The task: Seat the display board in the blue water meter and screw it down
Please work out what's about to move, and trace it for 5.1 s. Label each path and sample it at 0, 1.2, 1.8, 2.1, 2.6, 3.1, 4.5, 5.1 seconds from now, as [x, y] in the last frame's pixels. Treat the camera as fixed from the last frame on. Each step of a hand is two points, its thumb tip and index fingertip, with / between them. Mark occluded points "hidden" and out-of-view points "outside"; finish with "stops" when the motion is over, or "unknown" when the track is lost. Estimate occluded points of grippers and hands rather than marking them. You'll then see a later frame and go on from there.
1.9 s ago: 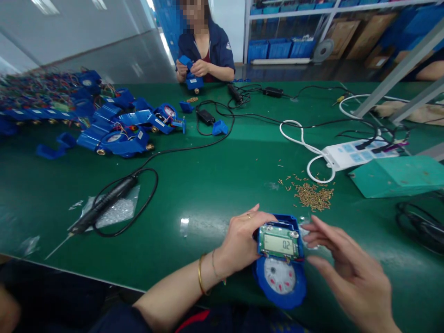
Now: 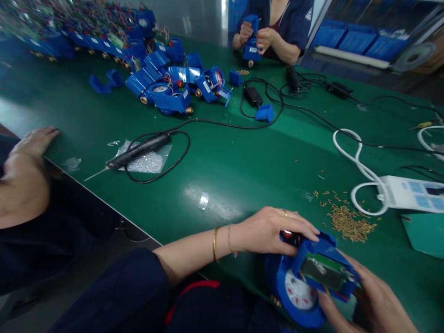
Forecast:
blue water meter: [296, 279] [312, 279] [316, 278] [317, 278] [320, 276] [327, 274] [332, 273] [327, 273]
green LCD display board: [325, 271] [321, 256] [325, 252] [327, 252] [322, 248] [326, 246] stops
left hand: [302, 253]/[321, 251] [305, 247]/[312, 237] [306, 245]/[312, 232] [305, 268]/[325, 233] [320, 274]/[324, 230] [319, 264]/[319, 225] [316, 261]/[314, 222] [320, 267]/[317, 225]
right hand: [324, 282]/[347, 254] [325, 266]/[328, 240] [323, 261]/[326, 231] [324, 260]/[328, 232] [323, 262]/[325, 228] [352, 264]/[351, 231] [360, 271]/[362, 257] [354, 269]/[344, 240]

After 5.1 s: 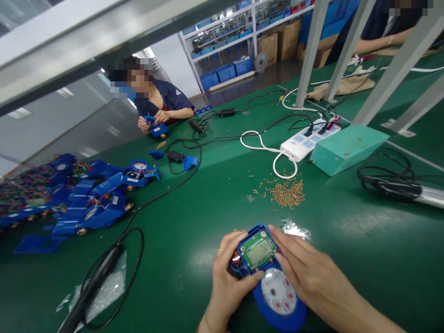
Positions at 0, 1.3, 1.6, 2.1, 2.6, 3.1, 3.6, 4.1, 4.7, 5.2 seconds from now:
left hand: [265, 275]/[248, 236] [269, 282]/[250, 234] [266, 275]/[252, 238] [269, 272]/[249, 235] [266, 270]/[248, 234] [266, 270]/[249, 234] [265, 268]/[250, 235] [265, 268]/[249, 234] [259, 268]/[245, 235] [257, 268]/[244, 235]
right hand: [280, 255]/[268, 234] [291, 263]/[277, 240] [283, 260]/[266, 226] [280, 261]/[270, 233] [269, 263]/[259, 227] [267, 248]/[258, 232] [263, 243]/[257, 231] [260, 241]/[255, 231] [292, 275]/[276, 266] [284, 269]/[274, 257]

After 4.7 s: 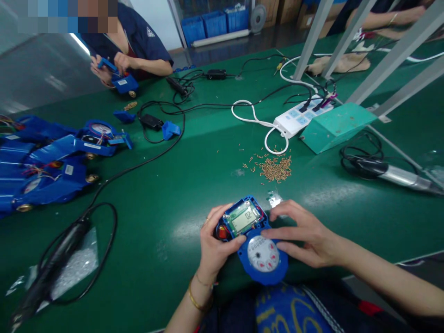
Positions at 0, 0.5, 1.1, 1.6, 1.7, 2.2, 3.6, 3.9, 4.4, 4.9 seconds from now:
right hand: [280, 241]/[266, 234] [274, 236]/[262, 226] [280, 246]/[260, 231] [271, 236]/[268, 228] [272, 229]/[269, 226] [290, 228]/[268, 223] [278, 209]/[262, 213] [274, 209]/[267, 210] [275, 220]/[264, 203] [267, 222]/[260, 208]

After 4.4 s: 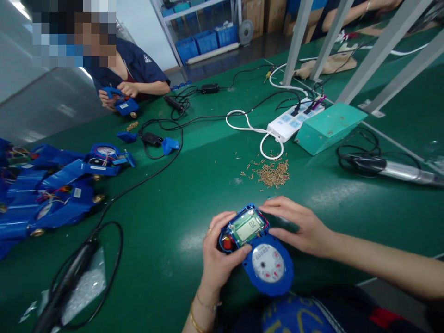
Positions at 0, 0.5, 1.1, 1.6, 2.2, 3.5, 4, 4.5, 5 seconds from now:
blue water meter: [259, 251] [260, 249] [260, 250] [265, 250] [262, 259] [253, 260] [254, 265] [255, 263] [258, 264]
green LCD display board: [247, 228] [248, 226] [248, 226] [253, 225] [252, 232] [254, 238] stops
small brass screw: hidden hidden hidden hidden hidden [245, 175] [252, 180] [244, 215] [245, 223]
left hand: [251, 247]/[237, 218] [252, 245]/[237, 217] [254, 245]/[239, 216] [259, 245]/[245, 213] [254, 255]/[237, 222] [256, 262]/[247, 225] [257, 260]/[248, 223] [256, 259]/[240, 214] [257, 257]/[241, 218]
right hand: [273, 228]/[261, 212] [266, 231]/[258, 217] [269, 225]/[258, 216] [269, 220]/[254, 201] [269, 225]/[255, 207] [239, 174]/[244, 173] [246, 177]/[255, 175] [239, 215]/[250, 215] [240, 225]/[252, 225]

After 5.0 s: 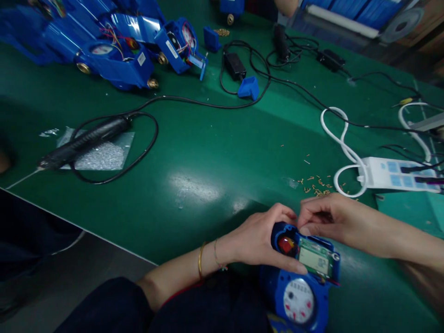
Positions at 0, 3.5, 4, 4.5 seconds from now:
silver and black electric screwdriver: hidden hidden outside [419, 224]
left hand: [305, 276]/[298, 224] [303, 277]/[308, 236] [304, 269]/[307, 223] [288, 210]/[286, 203]

